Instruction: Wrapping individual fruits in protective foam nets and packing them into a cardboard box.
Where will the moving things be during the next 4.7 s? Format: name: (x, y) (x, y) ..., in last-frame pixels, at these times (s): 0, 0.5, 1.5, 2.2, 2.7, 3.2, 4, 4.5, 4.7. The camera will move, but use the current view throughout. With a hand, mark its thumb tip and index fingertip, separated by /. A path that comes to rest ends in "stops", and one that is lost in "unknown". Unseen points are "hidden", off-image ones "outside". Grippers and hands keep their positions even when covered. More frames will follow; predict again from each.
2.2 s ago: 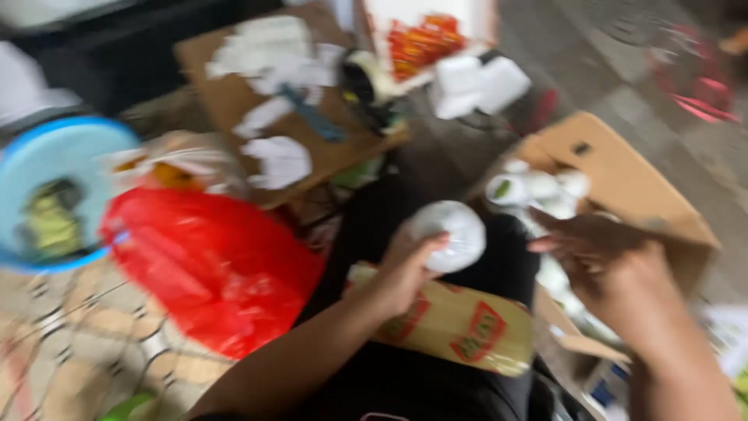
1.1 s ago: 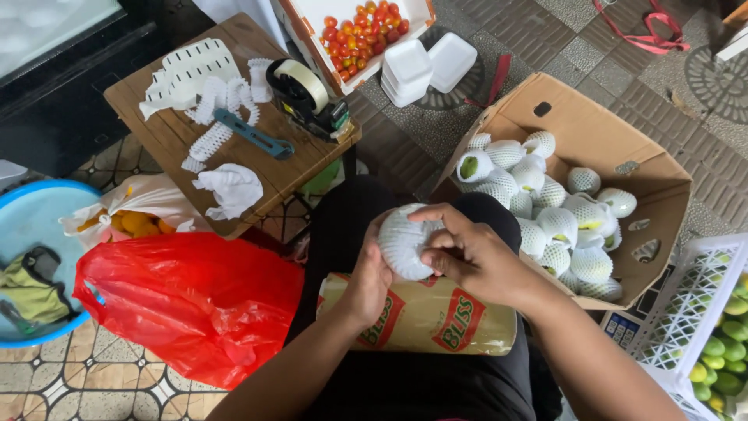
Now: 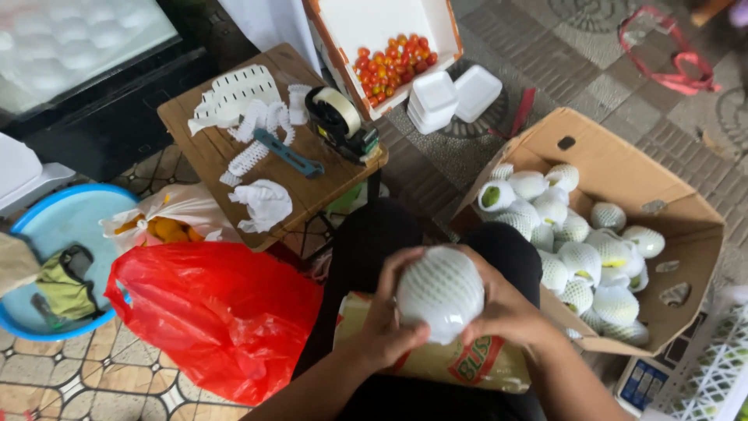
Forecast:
foam-netted green fruit in cling film: (439, 294) (443, 264) (385, 268) (385, 270) (384, 270) (398, 260) (414, 262) (415, 266) (418, 268)
left hand: (426, 331)/(421, 256) (399, 248)/(440, 255) (348, 254)/(398, 248) (351, 257)/(407, 255) (351, 256)/(407, 255) (387, 269)/(388, 235) (415, 271)/(402, 237) (428, 282)/(406, 237) (415, 282)/(402, 233)
right hand: (461, 342)/(432, 257) (447, 287)/(455, 252) (351, 122)/(358, 135) (375, 135)/(375, 137) (371, 143)/(377, 153) (418, 160)/(414, 170) (457, 295)/(459, 289) (428, 282)/(411, 238) (436, 276)/(417, 235)

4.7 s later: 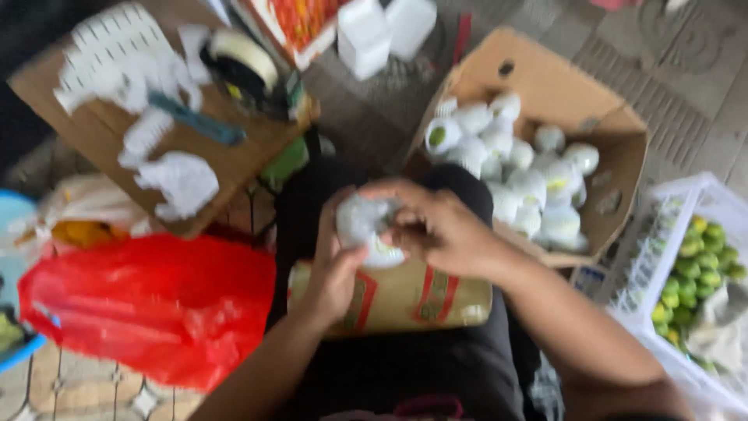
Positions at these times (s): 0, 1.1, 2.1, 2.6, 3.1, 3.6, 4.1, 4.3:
foam-netted green fruit in cling film: (370, 228) (358, 235) (436, 218) (422, 223) (424, 224) (545, 204) (540, 141) (545, 136)
Bliss cling film roll: (392, 296) (392, 296) (392, 296) (392, 296) (392, 296) (392, 282) (387, 265) (386, 260)
left hand: (370, 243)/(349, 192) (357, 250)/(344, 202) (455, 193)/(451, 165) (449, 224)/(439, 177) (453, 228)/(446, 173) (466, 252)/(464, 219) (470, 236)/(461, 224) (467, 230)/(459, 218)
right hand: (390, 234)/(362, 193) (373, 256)/(398, 175) (483, 247)/(473, 167) (466, 241)/(457, 173) (462, 231)/(459, 174) (597, 176)/(574, 154) (527, 140)/(558, 126) (570, 117)/(558, 133)

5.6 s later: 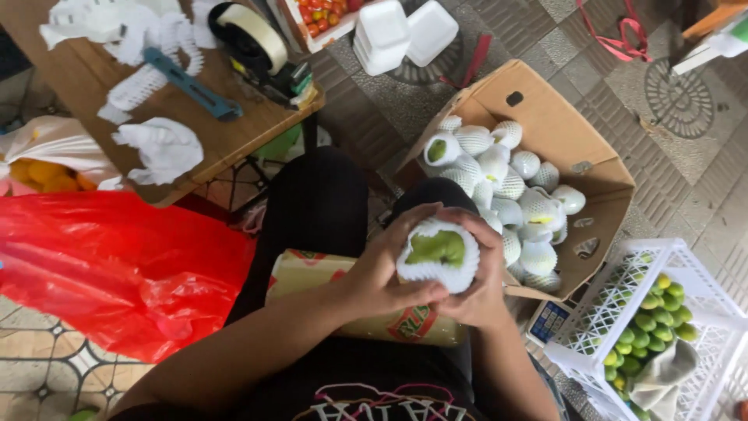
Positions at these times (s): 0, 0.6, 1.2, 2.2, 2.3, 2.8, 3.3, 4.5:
green fruit in white foam net: (438, 255) (433, 254) (425, 250) (453, 227) (451, 239) (478, 247) (490, 255) (499, 266)
Bliss cling film roll: (367, 299) (367, 299) (367, 299) (371, 296) (367, 316) (370, 312) (372, 310) (381, 322)
left hand: (448, 295)/(441, 206) (407, 240)/(422, 224) (394, 242)/(406, 234) (357, 332)/(384, 254) (361, 351)/(383, 275) (441, 319)/(450, 297) (438, 309)/(433, 313) (453, 292)/(452, 284)
right hand: (422, 299)/(467, 217) (414, 299)/(443, 226) (410, 303)/(425, 222) (463, 233)/(465, 224) (459, 243)/(456, 232) (500, 257)/(482, 242) (518, 266)/(499, 246) (547, 289)/(509, 251)

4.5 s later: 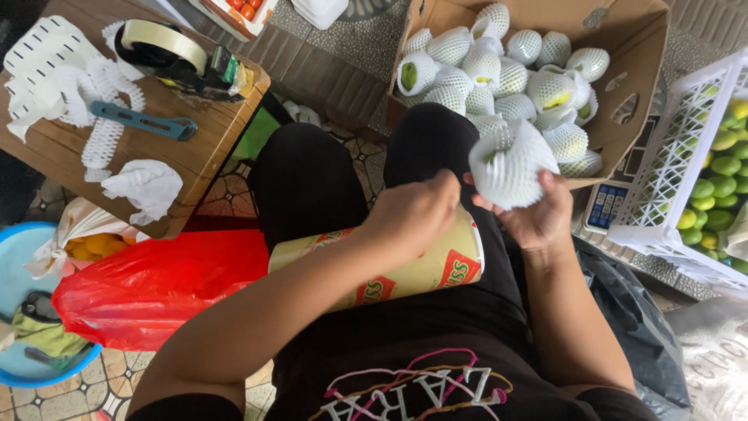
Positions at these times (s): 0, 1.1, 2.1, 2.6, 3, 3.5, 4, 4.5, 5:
green fruit in white foam net: (512, 165) (515, 203) (376, 243) (382, 264) (387, 278) (384, 278) (379, 276) (379, 278) (361, 281)
Bliss cling film roll: (376, 262) (375, 246) (362, 268) stops
left hand: (449, 208)/(445, 201) (378, 218)/(377, 216) (422, 334)/(406, 350) (399, 283)/(393, 291) (377, 231)/(374, 229) (397, 231)/(387, 237) (381, 221)/(378, 223) (386, 231)/(384, 228) (386, 235)/(393, 236)
right hand: (547, 167)/(502, 143) (550, 225)/(506, 168) (389, 287)/(361, 234) (415, 282)/(355, 259) (418, 244)/(378, 205) (409, 258)/(411, 255) (388, 203)/(392, 216) (392, 203)/(385, 191) (343, 300)/(332, 295)

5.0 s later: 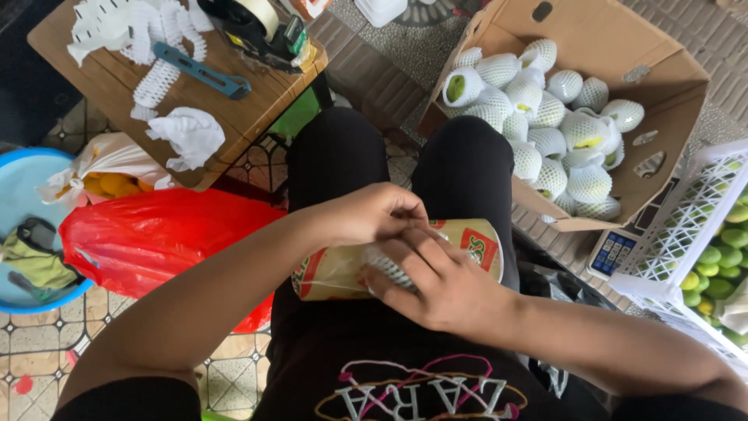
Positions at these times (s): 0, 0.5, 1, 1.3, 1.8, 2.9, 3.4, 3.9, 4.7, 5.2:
green fruit in white foam net: (395, 267) (390, 279) (411, 270) (425, 259) (417, 242) (414, 227) (415, 256) (380, 237) (396, 191) (405, 186)
blue utility knife: (201, 70) (201, 70) (201, 70) (201, 70) (201, 70) (201, 70) (201, 70) (185, 64) (587, 264) (486, 252)
left hand: (424, 229)/(428, 232) (418, 237)/(435, 212) (396, 153)/(404, 159) (426, 323)/(432, 210) (424, 282)/(431, 218) (426, 276)/(407, 171) (417, 279)/(420, 226) (389, 261)/(397, 216) (397, 210)/(393, 166) (413, 219)/(408, 161)
right hand: (380, 279)/(371, 272) (380, 290)/(360, 286) (412, 300)/(381, 233) (409, 265)/(389, 176) (423, 218)/(389, 176) (414, 240)/(404, 188) (381, 213)/(383, 228) (222, 106)/(187, 69) (651, 275)/(602, 255) (503, 276)/(503, 252)

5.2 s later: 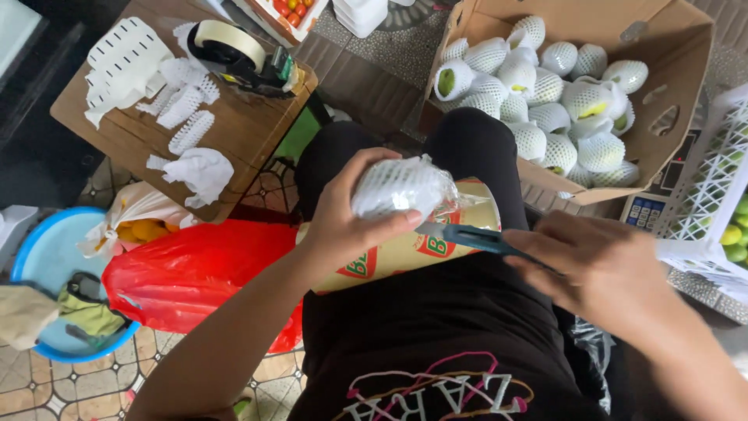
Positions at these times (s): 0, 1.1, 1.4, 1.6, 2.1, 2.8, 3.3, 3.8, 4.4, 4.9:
green fruit in white foam net: (401, 191) (387, 221) (385, 268) (245, 241) (244, 170) (350, 126) (356, 137) (368, 146) (413, 118) (461, 77)
blue utility knife: (491, 242) (313, 260) (269, 264) (244, 153) (203, 107) stops
left hand: (413, 222)/(401, 166) (392, 265)/(396, 181) (380, 344)/(395, 201) (220, 268)/(235, 170) (250, 176)/(232, 144) (349, 143)/(337, 100) (361, 155)/(330, 107) (413, 183)/(329, 111) (444, 171)/(351, 91) (435, 106)/(465, 74)
right hand: (514, 263)/(510, 239) (438, 195)/(399, 198) (337, 223)/(300, 216) (262, 160)/(250, 140) (343, 208)/(346, 200) (433, 100)/(425, 119) (403, 131)/(401, 149) (410, 121)/(406, 132) (419, 136)/(429, 98) (468, 125)/(521, 70)

